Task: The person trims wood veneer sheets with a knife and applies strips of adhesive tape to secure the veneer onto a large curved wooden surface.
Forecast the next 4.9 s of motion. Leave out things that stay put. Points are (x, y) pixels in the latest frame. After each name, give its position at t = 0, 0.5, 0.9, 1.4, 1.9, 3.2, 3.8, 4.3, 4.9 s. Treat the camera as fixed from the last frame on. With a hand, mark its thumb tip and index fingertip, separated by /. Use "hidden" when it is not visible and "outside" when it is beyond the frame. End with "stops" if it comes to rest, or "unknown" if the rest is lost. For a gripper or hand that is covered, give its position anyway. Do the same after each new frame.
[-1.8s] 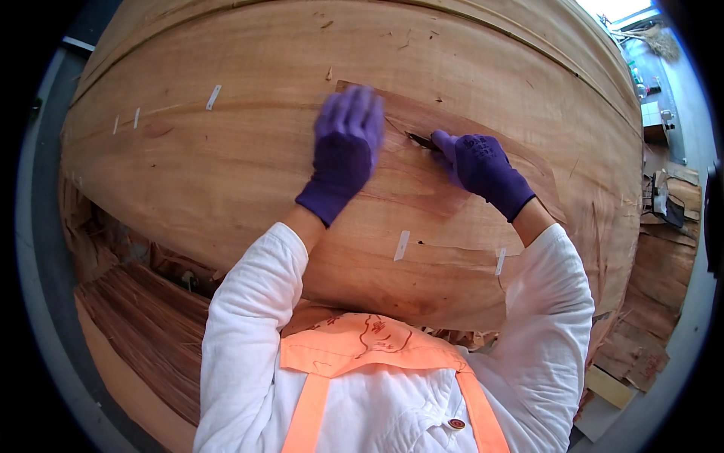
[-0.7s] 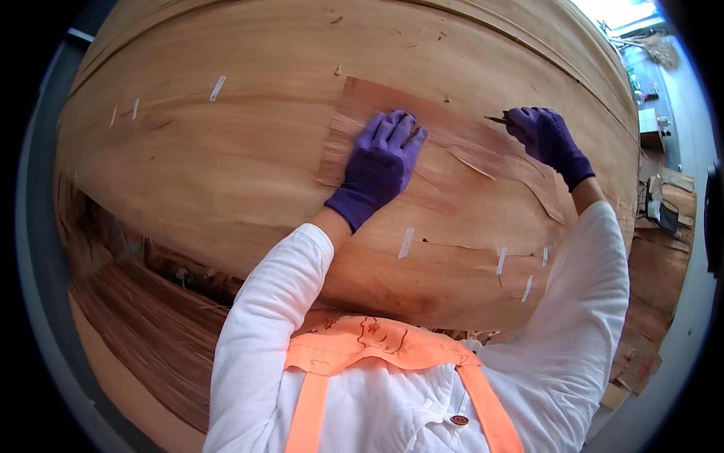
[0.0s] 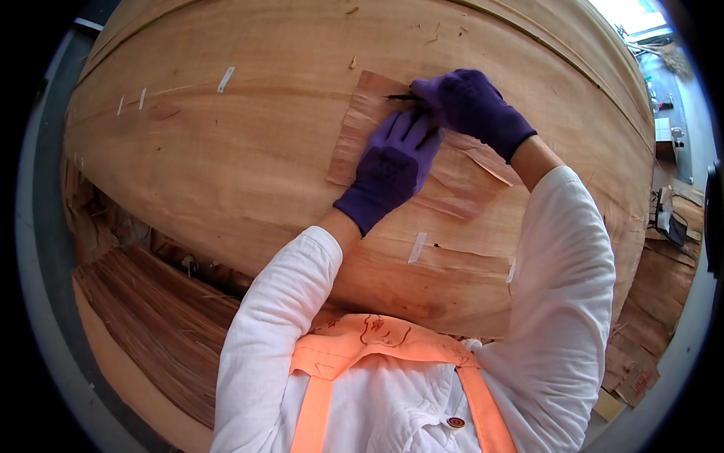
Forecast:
wooden-handled knife: (412, 97) (482, 122) (515, 157) (507, 130) (453, 238) (460, 128) (464, 152) (469, 161) (469, 161)
reddish veneer sheet: (443, 162) (443, 162) (443, 162) (443, 162) (417, 160) (141, 281) hidden hidden hidden
leaf-shaped veneer patch: hidden hidden hidden (461, 122) (444, 210) (424, 139) stops
left hand: (427, 152)/(442, 126) (427, 151)/(440, 128) (424, 151)/(438, 129) (397, 146)/(413, 126) (394, 142)/(416, 123) (131, 238)/(97, 240) (196, 264)/(207, 261) (71, 281)/(154, 109) unknown
right hand: (430, 98)/(429, 94) (496, 130)/(499, 127) (522, 169)/(528, 165) (517, 144)/(514, 138) (457, 256)/(463, 248) (484, 155)/(470, 134) (484, 186)/(485, 167) (466, 286)/(472, 274) (498, 318)/(504, 312)

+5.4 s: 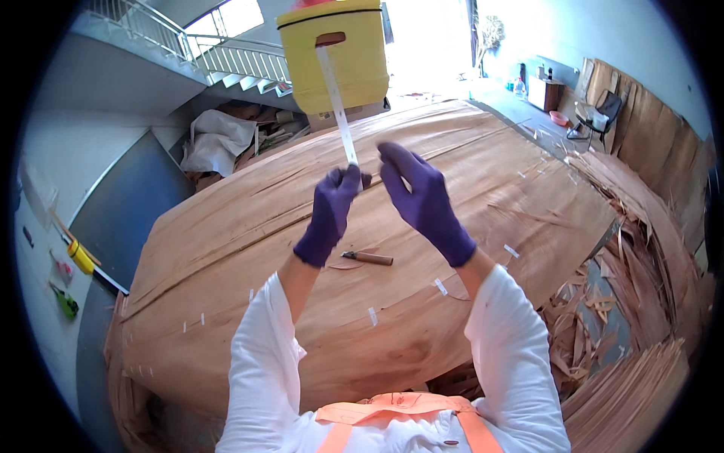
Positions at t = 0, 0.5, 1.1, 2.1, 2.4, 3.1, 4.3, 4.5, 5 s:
long white tape strip: (338, 111) (382, 173) (401, 189) (244, 332) (223, 329) (230, 334) (215, 336) (215, 338) (224, 326)
left hand: (354, 167)/(364, 178) (293, 205)/(301, 199) (338, 95)/(337, 105) (217, 338)/(215, 328) (232, 334)/(233, 324) (235, 334)/(239, 320) (223, 334)/(223, 322) (227, 337)/(226, 324) (224, 342)/(221, 326)
right hand: (387, 167)/(384, 147) (371, 161)/(359, 163) (395, 176)/(393, 185) (268, 330)/(270, 335) (245, 329)/(248, 334) (242, 328)/(246, 333) (227, 328)/(230, 331) (227, 336)/(232, 339) (239, 329)/(245, 334)

